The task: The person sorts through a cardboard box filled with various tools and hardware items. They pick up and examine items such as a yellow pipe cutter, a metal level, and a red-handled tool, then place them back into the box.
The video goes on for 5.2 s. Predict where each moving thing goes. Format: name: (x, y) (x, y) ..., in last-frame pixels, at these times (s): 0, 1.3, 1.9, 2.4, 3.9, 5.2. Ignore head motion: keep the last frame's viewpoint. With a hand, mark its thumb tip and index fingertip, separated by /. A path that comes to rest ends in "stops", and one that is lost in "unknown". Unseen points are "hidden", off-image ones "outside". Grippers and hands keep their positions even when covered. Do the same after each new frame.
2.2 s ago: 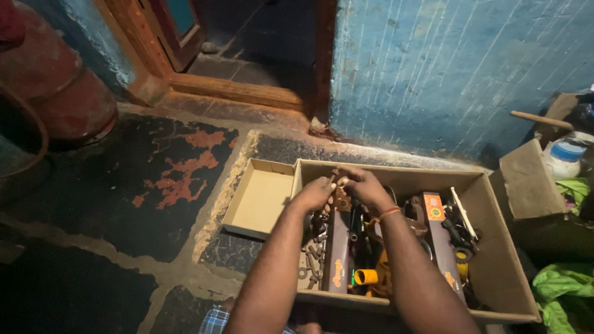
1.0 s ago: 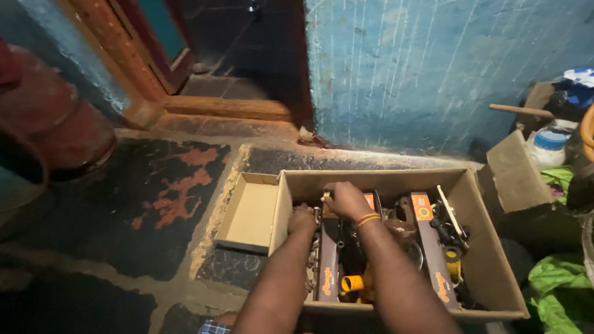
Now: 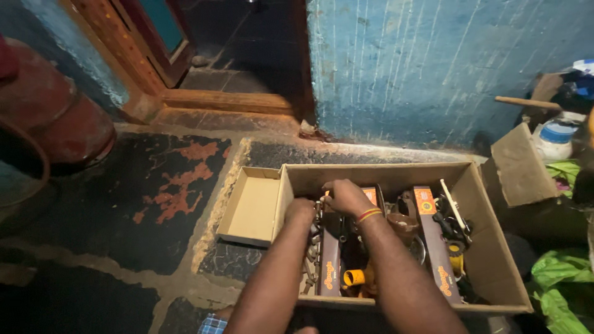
left hand: (311, 207)/(307, 206) (312, 212)/(307, 211) (311, 200)/(310, 201) (318, 209)/(315, 210) (317, 217)/(308, 219) (323, 228)/(316, 227)

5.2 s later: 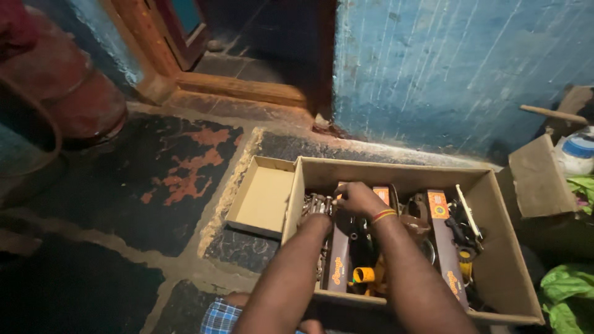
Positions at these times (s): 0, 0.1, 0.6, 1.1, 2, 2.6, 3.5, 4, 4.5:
left hand: (331, 225)/(324, 222) (331, 225)/(323, 223) (330, 226)/(321, 223) (331, 230)/(322, 226) (325, 195)/(321, 193) (329, 244)/(325, 240) (332, 219)/(322, 207) (340, 182)/(326, 183) (337, 202)/(334, 200)

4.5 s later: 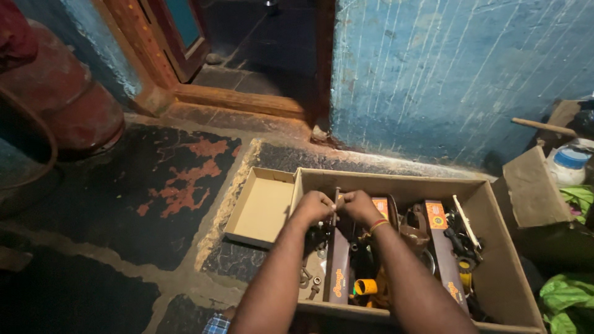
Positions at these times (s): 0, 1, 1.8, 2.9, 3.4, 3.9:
left hand: (335, 211)/(332, 210) (314, 209)/(315, 210) (319, 207)/(317, 210) (324, 221)/(319, 217) (327, 227)/(323, 224) (311, 179)/(308, 173)
right hand: (337, 208)/(336, 209) (335, 207)/(339, 203) (337, 211)/(338, 206) (337, 211)/(337, 205) (334, 213)/(335, 206) (321, 241)/(313, 240)

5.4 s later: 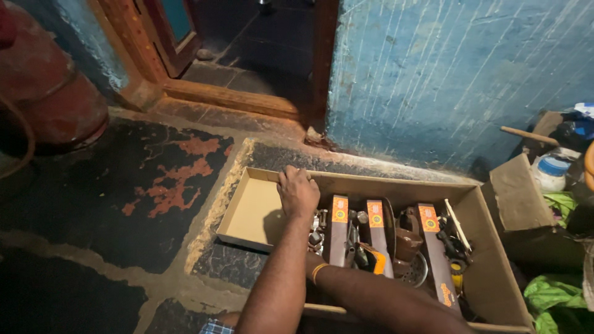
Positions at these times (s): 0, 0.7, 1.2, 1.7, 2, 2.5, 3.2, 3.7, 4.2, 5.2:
left hand: (311, 182)/(307, 179) (312, 180)/(308, 180) (312, 183)/(308, 180) (313, 182)/(309, 180) (311, 176)/(308, 177) (310, 201)/(311, 195) (311, 231)/(307, 232) (306, 215)/(298, 208) (306, 213)/(308, 215) (318, 241)/(317, 244)
right hand: (285, 278)/(284, 275) (314, 239)/(315, 234) (295, 258)/(290, 255) (320, 227)/(311, 223) (379, 180)/(378, 170) (369, 188)/(374, 175) (372, 189)/(377, 173) (370, 190)/(376, 175) stops

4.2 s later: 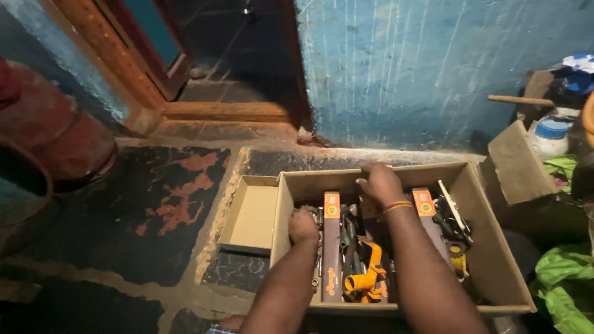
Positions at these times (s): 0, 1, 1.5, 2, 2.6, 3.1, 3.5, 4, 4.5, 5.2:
left hand: (304, 212)/(307, 213) (318, 238)/(319, 241) (317, 246)/(317, 247) (318, 249)/(317, 249) (311, 230)/(310, 228) (311, 214)/(307, 215) (309, 208)/(306, 210) (318, 248)/(314, 249) stops

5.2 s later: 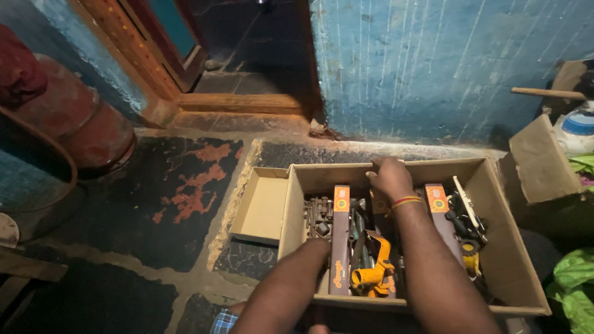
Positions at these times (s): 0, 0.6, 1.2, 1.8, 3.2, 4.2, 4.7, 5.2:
left hand: (328, 241)/(327, 241) (317, 210)/(315, 209) unknown

